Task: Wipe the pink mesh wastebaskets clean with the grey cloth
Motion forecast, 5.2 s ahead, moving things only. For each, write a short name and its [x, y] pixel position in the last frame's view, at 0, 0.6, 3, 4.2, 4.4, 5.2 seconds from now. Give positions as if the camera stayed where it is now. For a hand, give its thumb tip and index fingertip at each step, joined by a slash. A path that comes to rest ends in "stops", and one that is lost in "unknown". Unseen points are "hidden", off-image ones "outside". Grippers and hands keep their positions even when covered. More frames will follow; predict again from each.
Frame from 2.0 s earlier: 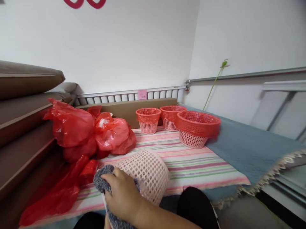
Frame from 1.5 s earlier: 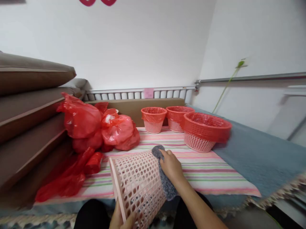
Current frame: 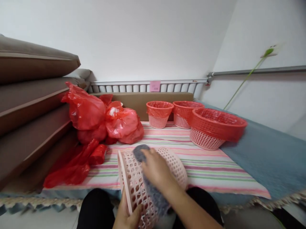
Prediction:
pink mesh wastebasket: [148, 183] [147, 182] hidden [147, 185] [151, 184] [158, 184]
grey cloth: [149, 179] [176, 169] [179, 168] [158, 174] [182, 169] [133, 179]
right hand: [147, 161]/[142, 151] [173, 153]/[171, 144] [175, 151]/[172, 145] [156, 158]/[152, 148] [178, 152]/[176, 145] [130, 162]/[126, 152]

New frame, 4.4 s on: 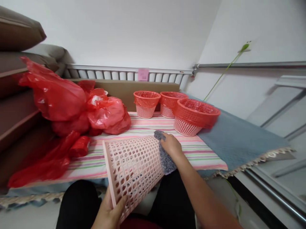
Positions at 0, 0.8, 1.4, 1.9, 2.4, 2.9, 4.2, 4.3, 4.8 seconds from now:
pink mesh wastebasket: [134, 172] [140, 172] [136, 171] [132, 175] [138, 172] [134, 176] [127, 167] [127, 166] [133, 160]
grey cloth: [164, 155] [115, 169] [162, 151] [151, 157] [120, 168] [159, 160] [154, 149] [153, 150] [108, 159]
left hand: [126, 190]/[121, 173] [123, 179]/[118, 162] [126, 183]/[120, 167] [123, 179]/[118, 160] [121, 182]/[114, 165] [126, 176]/[121, 157] unknown
right hand: [162, 139]/[160, 133] [111, 153]/[108, 143] [161, 136]/[157, 132] [148, 142]/[146, 135] [118, 151]/[114, 143] [158, 143]/[156, 135] [154, 137]/[153, 130] [154, 137]/[153, 131] [106, 169]/[100, 153]

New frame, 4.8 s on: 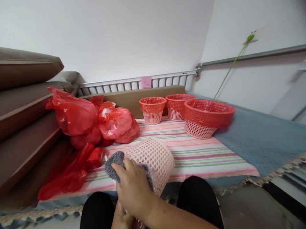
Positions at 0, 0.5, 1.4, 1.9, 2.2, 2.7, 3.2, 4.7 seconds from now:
pink mesh wastebasket: [146, 169] [141, 176] [149, 168] [145, 176] [145, 179] [155, 168] [148, 178] hidden
grey cloth: [122, 169] [165, 156] [126, 173] [171, 158] [172, 161] [133, 174] [176, 159] [177, 158]
left hand: [138, 197]/[131, 184] [144, 200]/[136, 183] [147, 203]/[142, 190] [146, 201]/[144, 185] [139, 186]/[131, 168] [143, 200]/[137, 179] [148, 204]/[146, 186] unknown
right hand: [121, 178]/[114, 163] [162, 142]/[159, 135] [125, 175]/[117, 162] [170, 143]/[166, 136] [169, 146]/[166, 138] [130, 174]/[123, 160] [175, 143]/[172, 137] [176, 144]/[173, 138]

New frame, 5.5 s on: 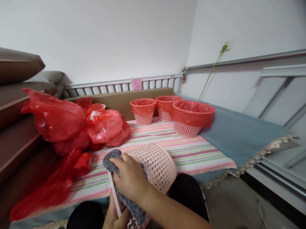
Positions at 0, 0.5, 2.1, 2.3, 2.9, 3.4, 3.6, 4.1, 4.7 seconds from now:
pink mesh wastebasket: [147, 175] [143, 182] hidden hidden hidden hidden [132, 168] [126, 163] [131, 162]
grey cloth: [122, 183] [168, 162] [158, 158] [158, 157] [125, 174] [163, 148] [168, 154] [137, 192] [129, 190]
left hand: [131, 198]/[118, 178] [135, 205]/[126, 182] unknown
right hand: [116, 173]/[109, 160] [165, 147]/[161, 140] [155, 145]/[152, 138] [155, 144]/[152, 138] [122, 166]/[115, 155] [160, 136]/[158, 132] [163, 139]/[162, 133] [146, 197]/[134, 184] [134, 193]/[126, 181]

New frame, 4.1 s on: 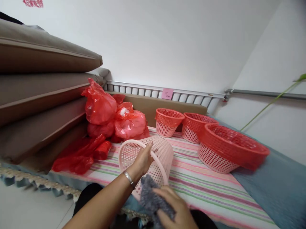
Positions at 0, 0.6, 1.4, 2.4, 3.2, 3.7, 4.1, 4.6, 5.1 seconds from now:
pink mesh wastebasket: [148, 165] [151, 167] [154, 172] [154, 177] [160, 182] [163, 185] [156, 183] [150, 181] [141, 181]
grey cloth: [154, 200] [143, 193] [153, 150] [141, 141] [171, 171] [163, 159] [158, 154] [179, 178] [155, 157]
left hand: [153, 141]/[157, 141] [128, 159]/[127, 151] [142, 154]/[147, 150] [138, 156]/[139, 153] unknown
right hand: [163, 210]/[153, 190] [148, 200]/[142, 183] [156, 155]/[148, 144] [145, 152]/[138, 136] [172, 157]/[170, 149] [162, 149]/[158, 146] [159, 145]/[156, 141] [178, 160]/[180, 153] [153, 145]/[152, 139]

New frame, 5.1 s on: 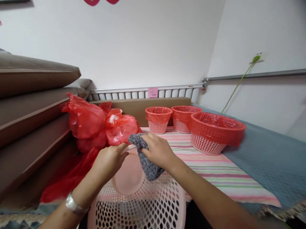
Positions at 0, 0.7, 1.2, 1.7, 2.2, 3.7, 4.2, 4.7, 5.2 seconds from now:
pink mesh wastebasket: [136, 188] [132, 188] [141, 185] [138, 184] [144, 185] [142, 181] [143, 184] [138, 183] [143, 184]
grey cloth: [146, 159] [162, 169] [149, 152] [164, 165] [142, 149] [165, 159] [157, 157] [168, 172] [168, 162]
left hand: [127, 152]/[128, 148] [107, 162]/[105, 168] [130, 150]/[129, 146] [119, 157]/[120, 156] [130, 150]/[131, 145] [126, 150]/[124, 150] [135, 148]/[133, 147] [128, 148]/[127, 147] [128, 152]/[124, 157]
right hand: [143, 148]/[141, 142] [160, 152]/[161, 148] [144, 145]/[142, 137] [163, 152]/[164, 147] [142, 147]/[138, 136] [163, 148]/[165, 141] [155, 146]/[154, 135] [167, 158]/[168, 155] [163, 148]/[162, 138]

